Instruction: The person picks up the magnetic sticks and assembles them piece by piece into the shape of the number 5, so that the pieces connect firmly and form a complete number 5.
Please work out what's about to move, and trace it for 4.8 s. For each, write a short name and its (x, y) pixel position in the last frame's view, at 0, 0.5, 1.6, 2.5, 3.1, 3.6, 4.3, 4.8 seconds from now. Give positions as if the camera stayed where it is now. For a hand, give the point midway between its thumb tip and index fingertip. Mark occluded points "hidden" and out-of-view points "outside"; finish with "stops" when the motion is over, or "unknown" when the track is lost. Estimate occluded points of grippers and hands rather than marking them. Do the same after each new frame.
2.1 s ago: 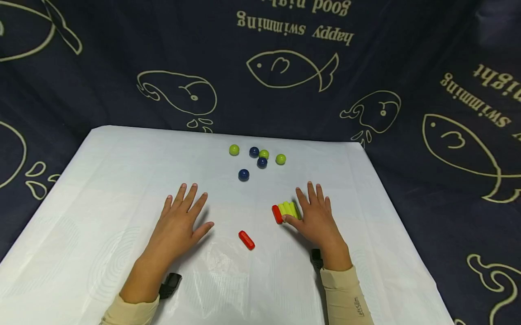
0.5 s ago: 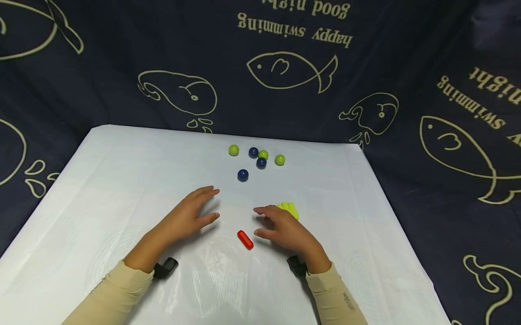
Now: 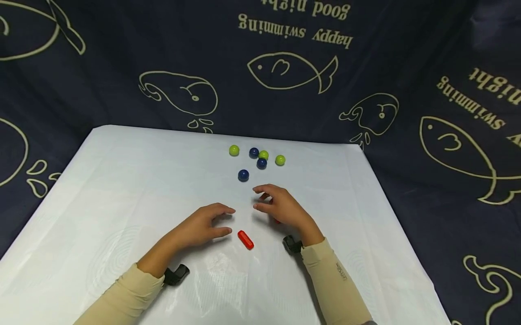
red magnetic stick: (246, 239) (246, 239) (243, 236) (239, 223) stops
blue magnetic ball: (243, 175) (243, 175) (242, 179) (255, 199) (255, 219) stops
left hand: (232, 223) (244, 238) (243, 239) (239, 226) (237, 222) (237, 222) (237, 223) (232, 216)
right hand: (253, 199) (248, 177) (240, 178) (253, 200) (253, 222) stops

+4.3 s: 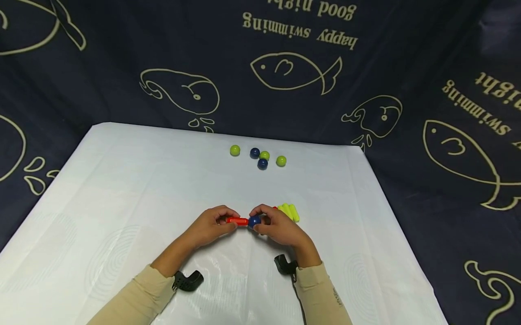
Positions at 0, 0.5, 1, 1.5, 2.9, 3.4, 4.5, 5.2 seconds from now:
blue magnetic ball: (262, 163) (262, 163) (262, 163) (262, 163) (262, 165) (248, 172) (218, 214) (221, 218)
left hand: (238, 224) (233, 217) (243, 188) (259, 168) (264, 166) (249, 171) (218, 215) (221, 220)

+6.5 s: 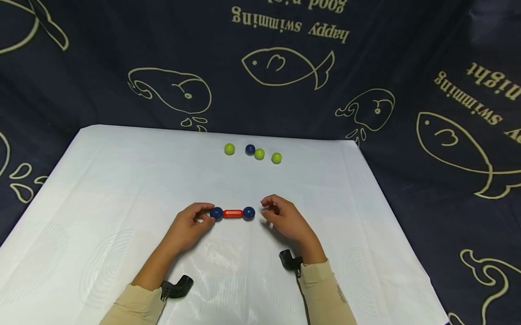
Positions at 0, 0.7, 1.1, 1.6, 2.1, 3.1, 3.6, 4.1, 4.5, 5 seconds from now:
blue magnetic ball: (217, 213) (217, 213) (217, 211) (218, 205) stops
red magnetic stick: hidden (271, 210) (267, 217) (262, 223) (246, 221) (219, 221) stops
left hand: (213, 215) (213, 214) (215, 212) (216, 204) stops
right hand: (262, 210) (270, 214) (265, 219) (262, 226) (246, 220) (220, 219) (219, 219) (224, 214) (242, 194) (271, 163)

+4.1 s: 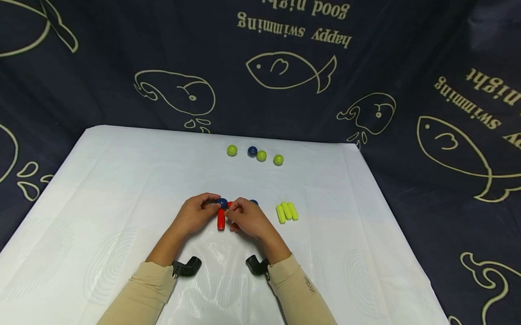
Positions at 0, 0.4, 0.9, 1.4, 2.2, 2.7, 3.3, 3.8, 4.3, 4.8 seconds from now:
green magnetic ball: (278, 160) (278, 160) (278, 160) (278, 160) (279, 160) (275, 170) (251, 205) (236, 232) (223, 240) (221, 238)
right hand: (227, 215) (245, 195) (273, 164) (280, 154) (278, 157) (273, 168) (249, 204) (234, 231) (222, 240) (220, 239)

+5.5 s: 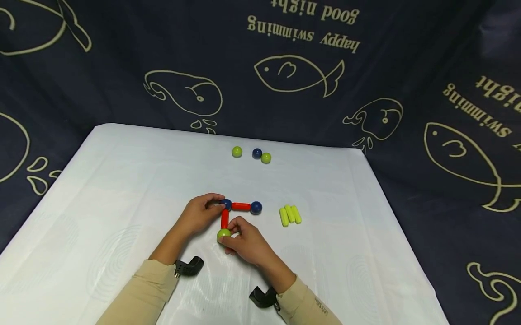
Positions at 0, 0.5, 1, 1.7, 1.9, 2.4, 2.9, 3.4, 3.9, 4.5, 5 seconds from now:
left hand: (224, 204) (224, 204) (224, 204) (216, 217) (216, 229) (219, 236) stops
right hand: (223, 238) (222, 238) (226, 233) (266, 176) (269, 166) (271, 164) (280, 175) (300, 202) (299, 214) stops

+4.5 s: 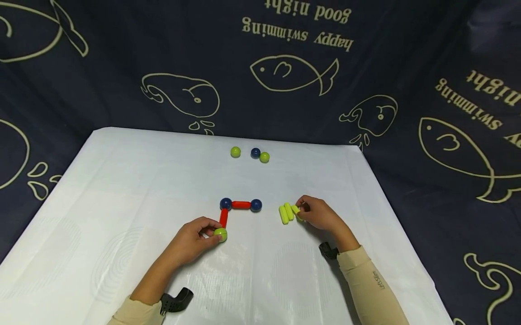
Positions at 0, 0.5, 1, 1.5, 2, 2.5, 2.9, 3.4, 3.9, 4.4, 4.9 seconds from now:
yellow-green magnetic stick: (297, 211) (294, 209) (274, 215) (253, 222) (240, 233) stops
right hand: (299, 211) (296, 209) (275, 216) (255, 223) (241, 234) (238, 236) (248, 203) (266, 165) (269, 156) (264, 156) (265, 160)

